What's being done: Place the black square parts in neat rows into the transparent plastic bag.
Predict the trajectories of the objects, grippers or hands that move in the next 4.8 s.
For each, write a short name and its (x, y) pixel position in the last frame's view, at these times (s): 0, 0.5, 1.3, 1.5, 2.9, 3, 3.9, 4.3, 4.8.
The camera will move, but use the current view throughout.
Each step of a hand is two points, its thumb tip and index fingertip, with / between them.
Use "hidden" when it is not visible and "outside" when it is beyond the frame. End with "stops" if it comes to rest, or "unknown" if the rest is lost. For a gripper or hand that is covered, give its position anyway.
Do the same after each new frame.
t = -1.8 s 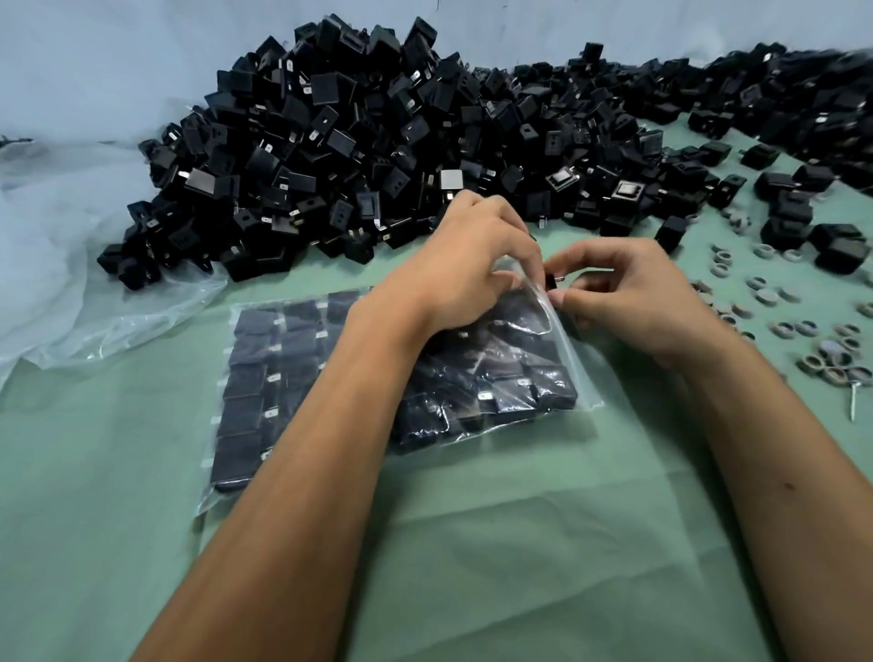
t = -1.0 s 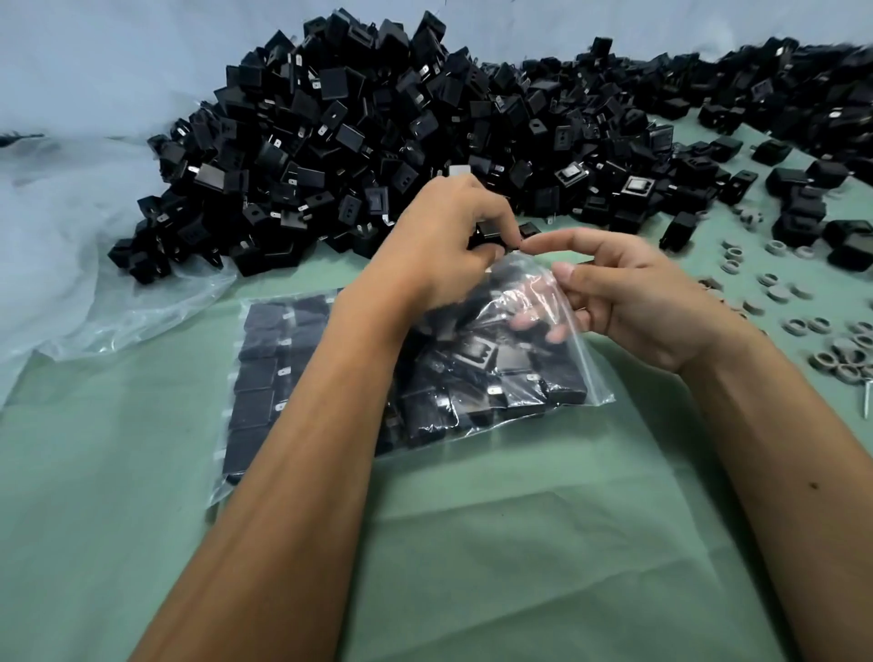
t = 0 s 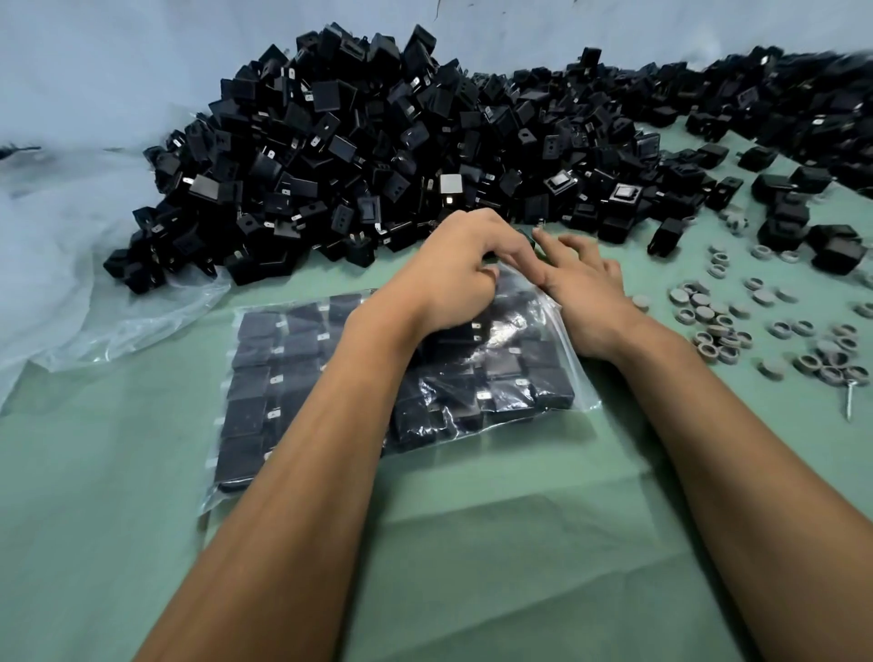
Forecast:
black square part: (535, 246) (564, 250) hidden hidden hidden hidden hidden hidden hidden
black square part: (483, 246) (483, 246) (483, 246) (483, 246) (502, 229) (502, 231) (500, 280) (499, 308) hidden
left hand: (483, 275)/(540, 278) (517, 285)/(550, 287) (516, 275)/(532, 273) (514, 272)/(529, 270) (509, 308)/(514, 297) (509, 310)/(514, 298) (515, 283)/(521, 271) (453, 262)/(455, 254) (432, 256)/(435, 249)
right hand: (526, 307)/(501, 243) (552, 259)/(580, 251) (536, 313)/(525, 277) (522, 307)/(510, 278) (505, 260)/(489, 235) (503, 264)/(478, 243) (527, 271)/(524, 284) (536, 261)/(515, 263) (537, 261)/(517, 257)

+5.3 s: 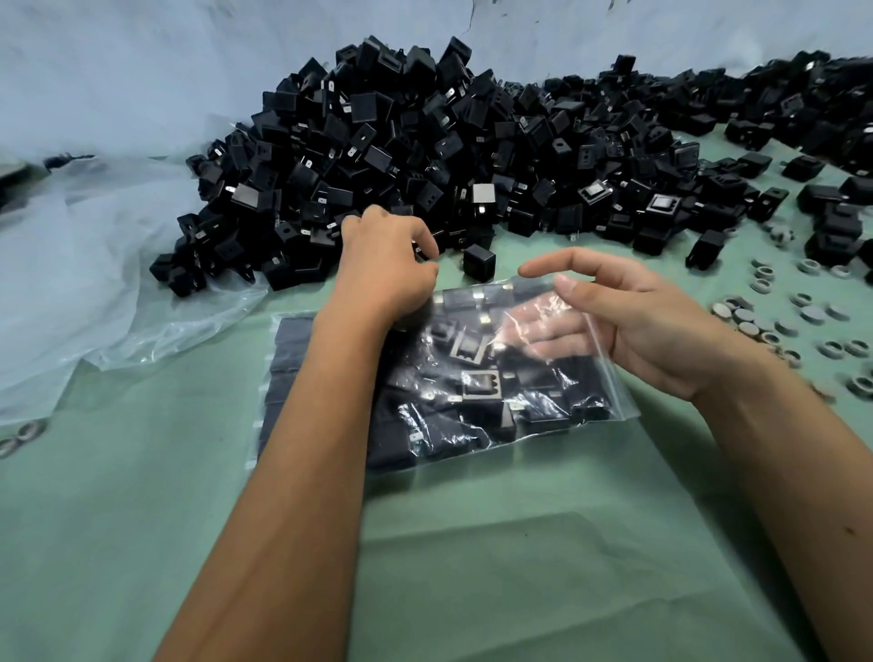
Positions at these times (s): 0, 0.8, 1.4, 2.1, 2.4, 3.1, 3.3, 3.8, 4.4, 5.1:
black square part: (479, 262) (479, 262) (479, 262) (479, 262) (479, 262) (479, 262) (479, 262) (456, 266) (579, 285) hidden
black square part: hidden (394, 247) (524, 213) (570, 303) hidden hidden hidden hidden hidden hidden
left hand: (431, 256)/(436, 250) (354, 254)/(353, 231) (474, 254)/(494, 236) (540, 281)/(554, 276) (540, 277)/(551, 272) (493, 259)/(500, 246) (392, 258)/(410, 249) (378, 260)/(399, 249) (551, 283)/(599, 276) (540, 278)/(548, 271)
right hand: (557, 282)/(527, 280) (390, 271)/(378, 246) (535, 233)/(523, 192) (557, 338)/(559, 290) (583, 313)/(584, 278) (594, 260)/(580, 268) (615, 222)/(602, 235) (464, 263)/(455, 259) (578, 287)/(583, 277) (573, 289)/(567, 280)

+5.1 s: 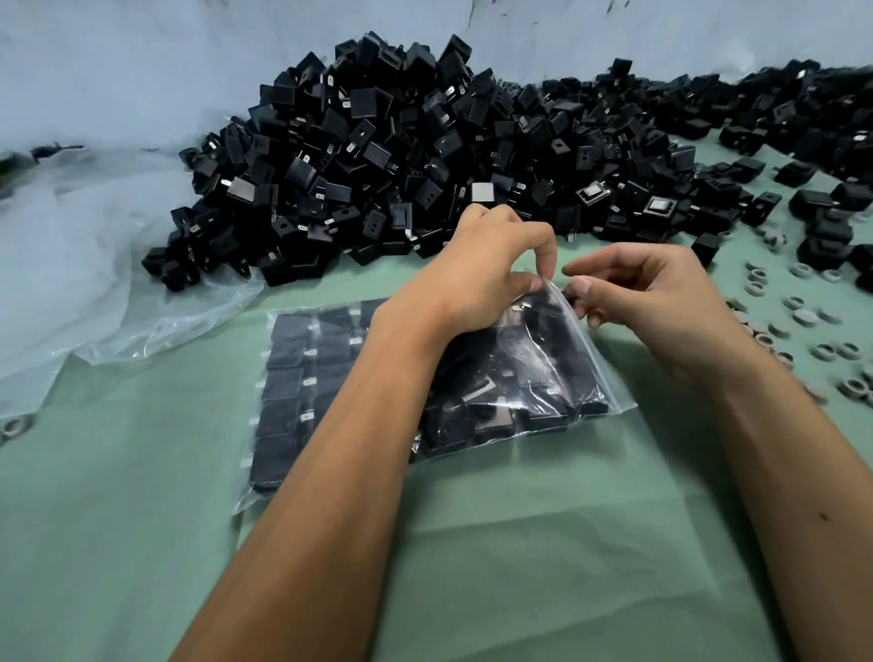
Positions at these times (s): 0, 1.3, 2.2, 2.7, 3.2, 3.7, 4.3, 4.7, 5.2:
transparent zip bag of black parts: (431, 385) (442, 374) (442, 374) (431, 384) (429, 385) (427, 385) (443, 377) (450, 375) (450, 375)
black square part: hidden hidden (408, 231) (591, 282) (563, 294) hidden hidden hidden hidden
black square part: hidden hidden hidden (405, 269) (405, 269) (405, 269) (405, 269) (405, 269) (378, 248)
left hand: (540, 277)/(547, 270) (403, 260)/(405, 261) (354, 249)/(380, 234) (515, 281)/(566, 276) (539, 288)/(548, 283) (542, 274)/(550, 269) (426, 251)/(435, 244) (367, 267)/(398, 248) (341, 262)/(372, 231)
right hand: (572, 288)/(567, 279) (512, 202)/(506, 217) (401, 246)/(397, 240) (573, 299)/(574, 281) (562, 310)/(556, 290) (565, 287)/(539, 265) (560, 286)/(533, 244) (592, 214)/(575, 230) (390, 256)/(392, 245)

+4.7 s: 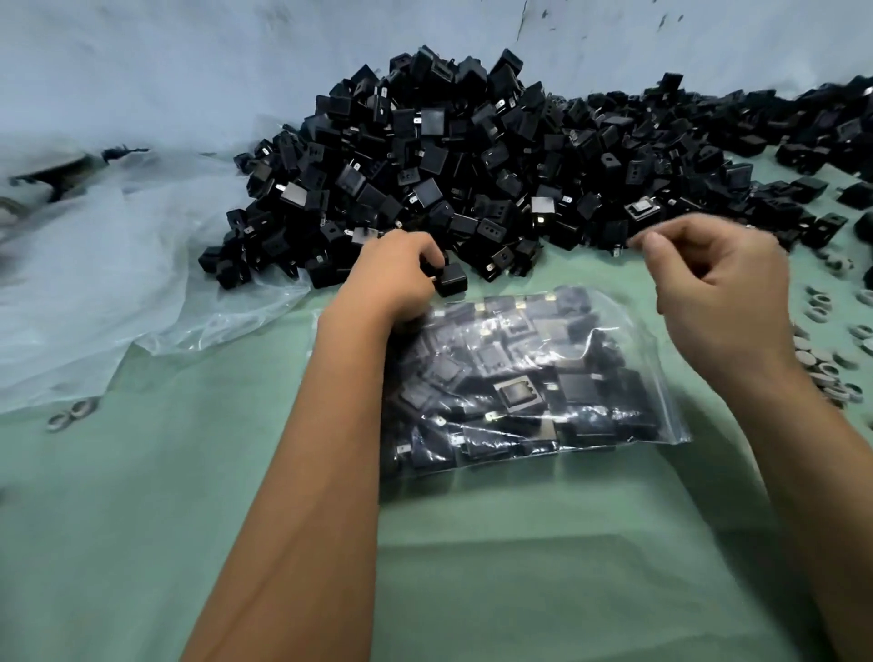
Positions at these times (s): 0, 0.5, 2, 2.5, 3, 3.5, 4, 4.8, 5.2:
transparent zip bag of black parts: (491, 385) (491, 385) (470, 390) (468, 389) (486, 385) (480, 387) (480, 387) (474, 390) (473, 390)
black square part: (450, 280) (424, 255) hidden (563, 332) hidden hidden hidden hidden hidden
black square part: hidden hidden hidden hidden hidden hidden (419, 265) (633, 307) hidden
left hand: (411, 274)/(442, 256) (387, 268)/(417, 239) (583, 282)/(598, 282) (575, 276)/(592, 271) (412, 267)/(436, 258) (387, 281)/(436, 263) (383, 266)/(408, 241) (568, 293)/(615, 292) (587, 282)/(604, 282)
right hand: (649, 230)/(629, 246) (435, 264)/(437, 253) (591, 315)/(597, 291) (630, 275)/(601, 268) (627, 275)/(603, 269) (476, 239)/(471, 244) (421, 290)/(431, 268) (623, 303)/(617, 294) (609, 325)/(596, 317)

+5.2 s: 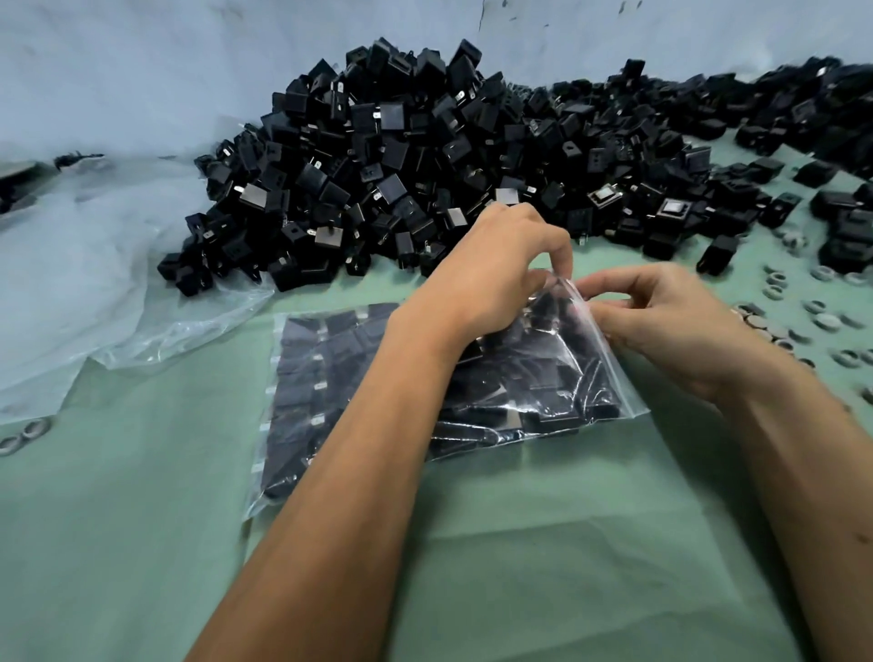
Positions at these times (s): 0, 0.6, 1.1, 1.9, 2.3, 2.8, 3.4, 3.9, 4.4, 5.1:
black square part: hidden hidden hidden (431, 239) (541, 218) (599, 292) hidden hidden hidden hidden
left hand: (548, 272)/(565, 271) (534, 261)/(551, 251) (461, 270)/(467, 259) (405, 259)/(430, 218) (455, 247)/(486, 226) (532, 277)/(568, 279) (542, 258)/(551, 245) (464, 274)/(475, 250) (489, 265)/(521, 265) (543, 248)/(500, 314)
right hand: (571, 314)/(560, 306) (586, 281)/(555, 269) (592, 253)/(570, 259) (437, 273)/(440, 259) (542, 232)/(548, 208) (592, 307)/(601, 279) (557, 314)/(582, 282) (591, 267)/(565, 244) (635, 237)/(592, 262) (611, 244)/(582, 265)

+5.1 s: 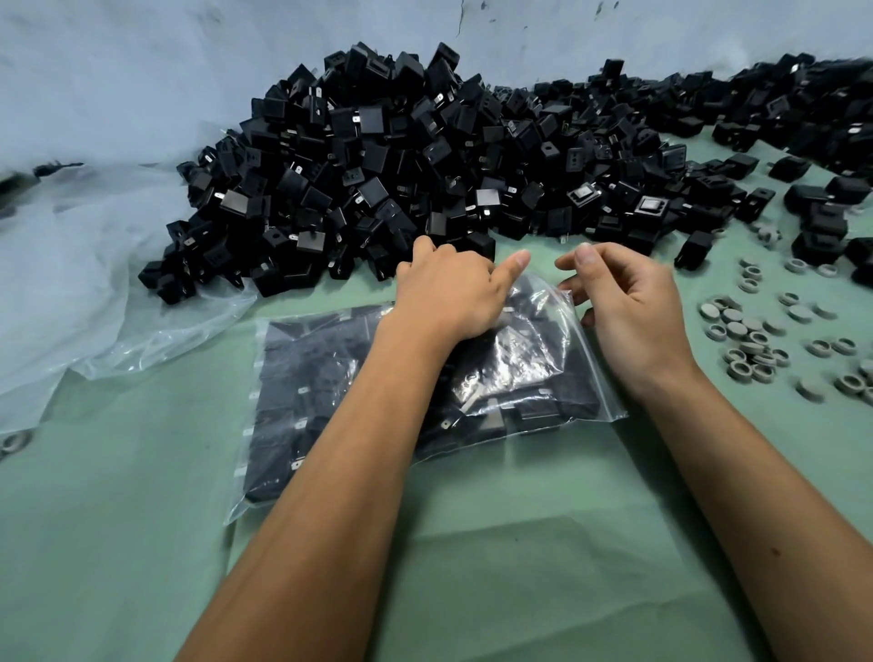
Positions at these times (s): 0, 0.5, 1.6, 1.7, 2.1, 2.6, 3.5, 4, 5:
black square part: hidden hidden hidden hidden hidden hidden (606, 266) (566, 292) hidden
left hand: (521, 248)/(481, 314) (589, 240)/(591, 275) (503, 246)/(506, 230) (484, 252)/(481, 242) (471, 263)/(450, 247) (470, 266)/(448, 307) (554, 248)/(580, 245) (527, 269)/(543, 266) (450, 252)/(455, 253)
right hand: (585, 243)/(559, 264) (605, 235)/(585, 241) (562, 293)/(548, 270) (562, 289)/(540, 266) (555, 273)/(535, 257) (581, 257)/(565, 261) (613, 234)/(606, 235) (552, 307)/(555, 301) (639, 223)/(598, 243)

